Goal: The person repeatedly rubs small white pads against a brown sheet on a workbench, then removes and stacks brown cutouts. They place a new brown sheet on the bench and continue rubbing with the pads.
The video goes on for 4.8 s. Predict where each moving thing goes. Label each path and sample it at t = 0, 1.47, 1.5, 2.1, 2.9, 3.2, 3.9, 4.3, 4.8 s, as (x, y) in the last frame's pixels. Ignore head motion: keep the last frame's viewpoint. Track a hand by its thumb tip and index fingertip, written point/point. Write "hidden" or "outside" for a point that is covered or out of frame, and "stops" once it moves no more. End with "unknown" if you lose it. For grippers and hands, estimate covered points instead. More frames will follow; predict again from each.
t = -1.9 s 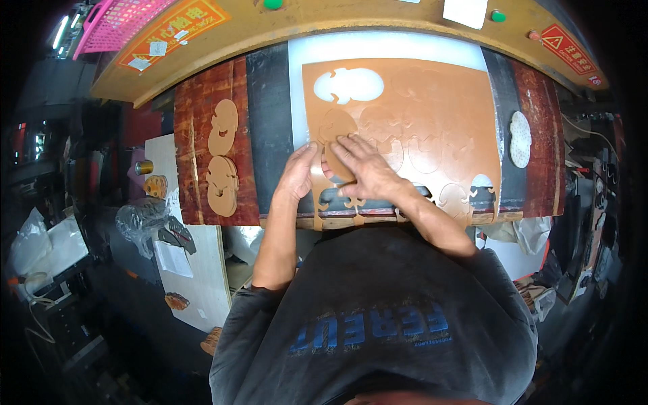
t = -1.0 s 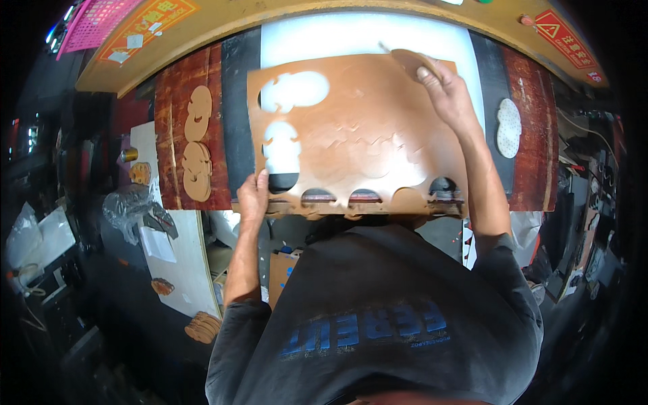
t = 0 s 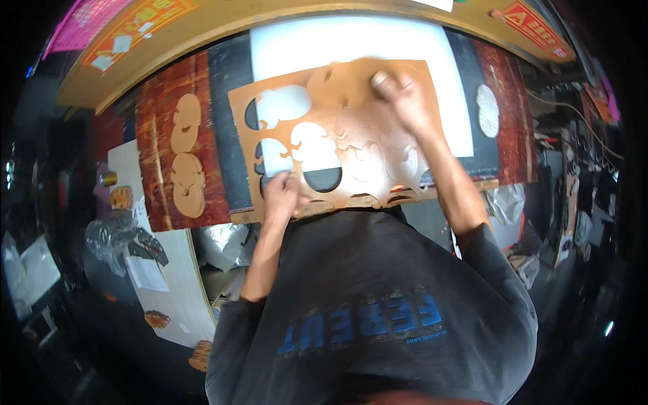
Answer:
brown die-cut sheet: (342, 137) (373, 130) (373, 133) (357, 134) (357, 134) (351, 136) (348, 150) stops
stack of brown cutouts: (354, 83) (386, 156) (384, 155) (373, 149) (470, 71) (459, 90) (431, 87) (374, 150) (327, 134)
left hand: (293, 168)/(293, 172) (360, 150)/(361, 161) (357, 148)/(359, 159) (355, 145)/(352, 159) (404, 173)/(395, 189) (420, 164)/(419, 174) (394, 144)/(374, 142) (359, 144)/(365, 139) (319, 132)/(319, 125)
right hand: (376, 76)/(373, 70) (406, 210)/(405, 203) (410, 211)/(408, 205) (517, 210)/(511, 212) (472, 81)/(468, 65) (471, 95)/(466, 83) (447, 79)/(433, 71) (411, 181)/(384, 166) (386, 109)/(396, 112)

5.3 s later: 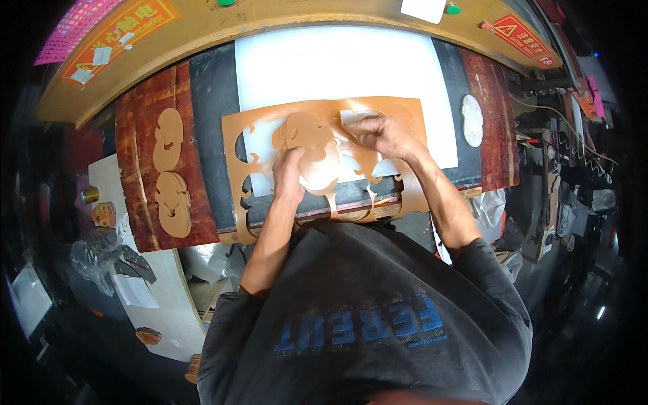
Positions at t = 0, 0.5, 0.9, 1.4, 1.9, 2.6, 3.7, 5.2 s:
stack of brown cutouts: (309, 150) (289, 96) (289, 97) (331, 140) (374, 141) (387, 156) (336, 118) (366, 116)
left hand: (300, 147)/(303, 138) (280, 94)/(281, 90) (281, 94)/(283, 90) (327, 130)/(328, 122) (372, 133)/(372, 123) (380, 144)/(388, 140) (321, 104)/(339, 99) (356, 101)/(369, 102)
right hand: (358, 139)/(350, 126) (345, 143)/(347, 139) (402, 143)/(398, 133) (367, 135)/(372, 120) (417, 146)/(412, 148) (403, 147)/(391, 139) (424, 164)/(423, 161) (443, 175)/(438, 177)

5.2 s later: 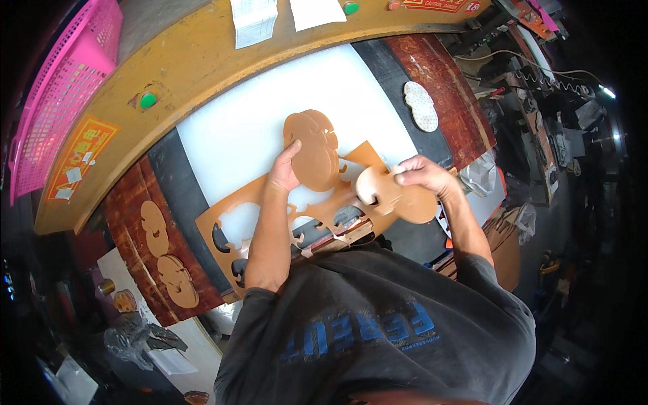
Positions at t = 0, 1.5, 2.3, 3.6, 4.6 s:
brown die-cut sheet: (302, 211) (302, 211) (302, 211) (277, 218) (391, 280)
stack of brown cutouts: (312, 150) (370, 114) (360, 130) (212, 240) (464, 242)
left hand: (297, 140)/(312, 134) (363, 122)/(357, 104) (345, 137)/(339, 123) (219, 243)/(211, 239) (466, 247)/(461, 237)
right hand: (400, 178)/(396, 181) (385, 98)/(374, 97) (379, 105)/(366, 106) (385, 186)/(375, 183) (404, 366)/(404, 363)

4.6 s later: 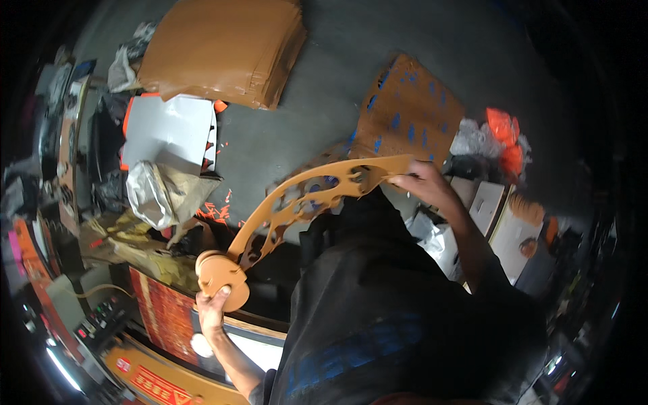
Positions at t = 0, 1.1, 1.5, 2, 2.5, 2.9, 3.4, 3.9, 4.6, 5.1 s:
brown die-cut sheet: (309, 192) (423, 137) (411, 114) stops
stack of brown cutouts: (223, 280) (437, 51) (415, 88) (256, 94) (146, 136) (118, 149) (99, 207) (104, 245) (117, 239) (165, 235)
left hand: (226, 289)/(223, 280) (444, 55)/(436, 51) (422, 90)/(411, 92) (249, 90)/(252, 92) (150, 144)/(148, 141) (119, 153)/(123, 150) (99, 210)/(100, 204) (96, 250)/(100, 246) (117, 251)/(118, 243) (160, 252)/(163, 243)
right hand: (394, 180)/(389, 171) (525, 163)/(523, 162) (446, 120)/(435, 121) (257, 69)/(259, 73) (152, 130)/(147, 121) (129, 149)/(122, 139) (103, 202)/(98, 201) (104, 244)/(105, 242) (105, 242)/(107, 242) (69, 217)/(75, 218)

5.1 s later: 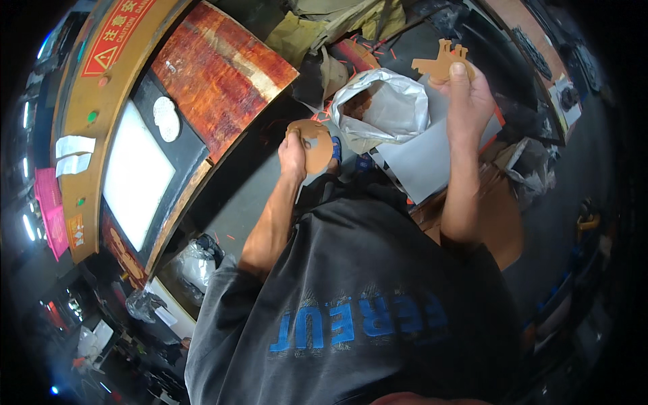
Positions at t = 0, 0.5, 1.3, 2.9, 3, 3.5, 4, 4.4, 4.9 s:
stack of brown cutouts: (311, 147) (285, 172) (165, 279) (132, 274) (132, 274) (133, 278) (148, 282) (154, 286) (148, 277)
single brown cutout: hidden hidden hidden hidden hidden hidden (123, 277) (126, 264) (131, 266)
left hand: (296, 128)/(307, 130) (264, 168)/(276, 161) (155, 274)/(156, 275) (128, 265)/(130, 263) (127, 265)/(130, 263) (129, 267)/(130, 267) (143, 275)/(141, 275) (150, 279)/(148, 282) (142, 275)/(142, 270)
right hand: (456, 69)/(446, 63) (288, 144)/(285, 128) (146, 265)/(152, 263) (123, 272)/(123, 268) (123, 272)/(123, 268) (124, 277)/(124, 271) (119, 268)/(119, 263) (122, 253)/(122, 254) (131, 277)/(136, 271)

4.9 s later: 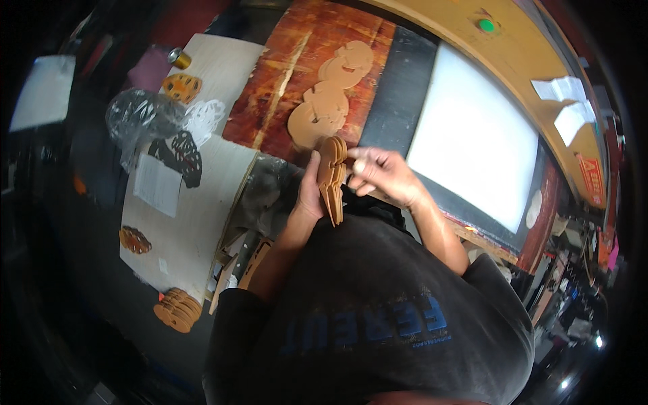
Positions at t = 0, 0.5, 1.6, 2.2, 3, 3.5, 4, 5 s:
stack of brown cutouts: (332, 179) (358, 179) (439, 151) (366, 111) (326, 116) (323, 119) (328, 129) (376, 150)
small stack of brown cutouts: (346, 66) (346, 66) (343, 68) (362, 90) (315, 111) (313, 115) (325, 111) hidden
left hand: (310, 152)/(338, 158) (339, 148)/(368, 157) (335, 74)/(310, 63) (347, 98)/(353, 97) (313, 129)/(293, 109) (317, 137)/(293, 122) (320, 144)/(302, 133) (371, 169)/(364, 148)
right hand: (357, 160)/(349, 153) (374, 173)/(363, 171) (452, 150)/(446, 142) (386, 107)/(384, 99) (346, 102)/(351, 89) (340, 110)/(330, 92) (352, 125)/(347, 104) (391, 148)/(397, 120)

